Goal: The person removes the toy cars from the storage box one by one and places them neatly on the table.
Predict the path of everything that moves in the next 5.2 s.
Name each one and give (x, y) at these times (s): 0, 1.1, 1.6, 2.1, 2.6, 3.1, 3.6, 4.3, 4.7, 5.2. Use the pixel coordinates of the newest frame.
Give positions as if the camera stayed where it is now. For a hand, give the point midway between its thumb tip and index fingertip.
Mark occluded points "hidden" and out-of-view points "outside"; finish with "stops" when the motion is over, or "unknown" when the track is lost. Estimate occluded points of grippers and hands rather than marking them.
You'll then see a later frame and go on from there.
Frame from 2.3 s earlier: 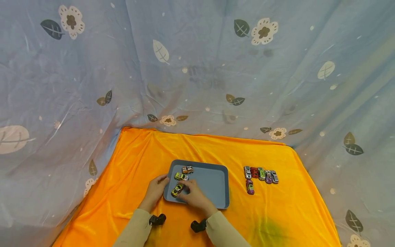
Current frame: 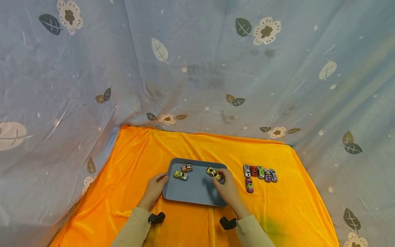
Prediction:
yellow and black toy car: (214, 174) (258, 180) (258, 183) (257, 184) stops
right hand: (214, 176) (261, 181) (261, 186) (260, 187) (259, 179) (233, 172) (202, 175) (181, 177) (181, 177) (181, 181)

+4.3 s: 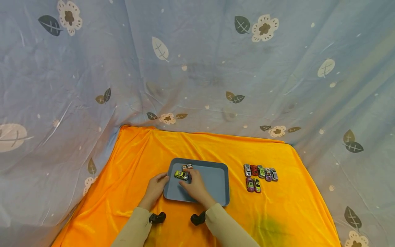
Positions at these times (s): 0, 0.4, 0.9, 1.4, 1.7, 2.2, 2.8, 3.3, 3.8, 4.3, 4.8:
lime green and white toy car: (181, 176) (181, 176) (181, 179) (187, 175) (198, 171) (220, 169) (240, 172) (258, 176) (267, 183) stops
right hand: (182, 177) (182, 177) (182, 180) (189, 178) (200, 175) (222, 173) (243, 175) (261, 180) (271, 187) stops

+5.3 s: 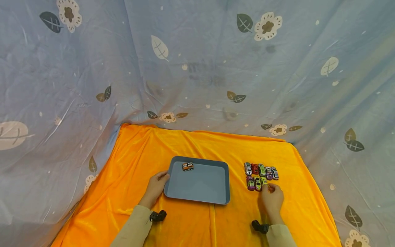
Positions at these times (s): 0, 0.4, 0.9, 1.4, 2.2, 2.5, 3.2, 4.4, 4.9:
orange and white toy car: (188, 167) (188, 167) (188, 167) (188, 167) (183, 168) (184, 169) (190, 176) (266, 177) (276, 183)
right hand: (269, 186) (254, 173) (214, 168) (191, 169) (186, 168) (184, 170) (189, 177) (263, 176) (277, 184)

